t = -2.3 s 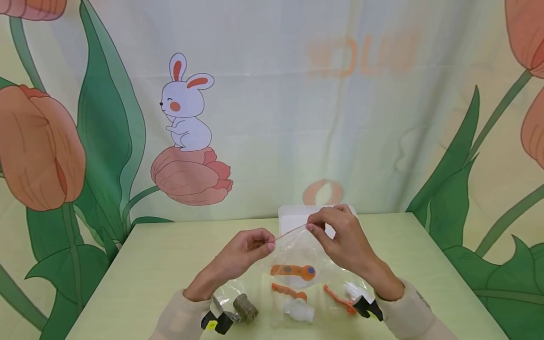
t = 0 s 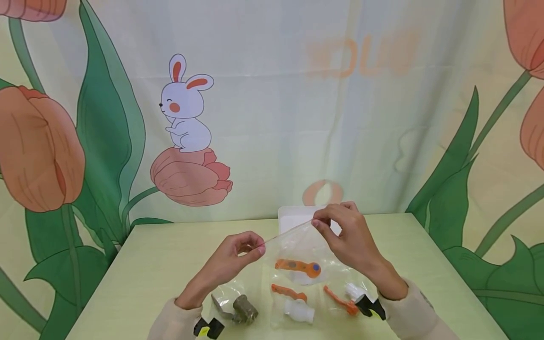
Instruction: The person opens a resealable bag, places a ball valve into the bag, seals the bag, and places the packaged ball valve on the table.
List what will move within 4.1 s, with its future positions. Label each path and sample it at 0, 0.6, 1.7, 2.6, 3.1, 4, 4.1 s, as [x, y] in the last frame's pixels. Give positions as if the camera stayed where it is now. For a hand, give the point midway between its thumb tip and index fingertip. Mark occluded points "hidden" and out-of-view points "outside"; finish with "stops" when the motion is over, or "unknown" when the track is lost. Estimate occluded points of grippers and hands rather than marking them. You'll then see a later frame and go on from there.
clear resealable bag with orange-handled white ball valve: [296, 263] [295, 263] [277, 257] [264, 256] [257, 255] [242, 260] [241, 261]
left hand: [260, 241] [258, 242] [245, 230] [236, 224] [232, 222] [222, 225] [221, 226]
right hand: [303, 216] [305, 216] [300, 218] [291, 221] [287, 224] [286, 236] [287, 237]

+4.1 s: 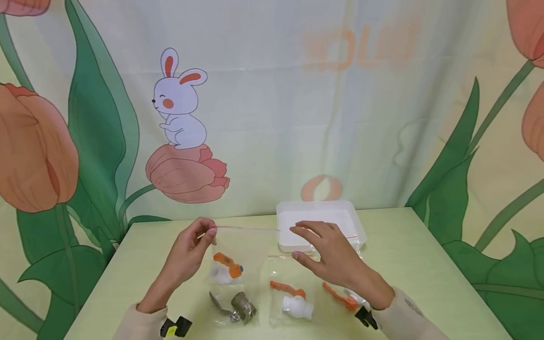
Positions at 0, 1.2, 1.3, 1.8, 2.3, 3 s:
clear resealable bag with orange-handled white ball valve: [238, 259] [194, 279] [190, 283] [183, 288] [185, 282] [183, 278]
left hand: [217, 224] [176, 240] [172, 243] [168, 247] [169, 238] [181, 230]

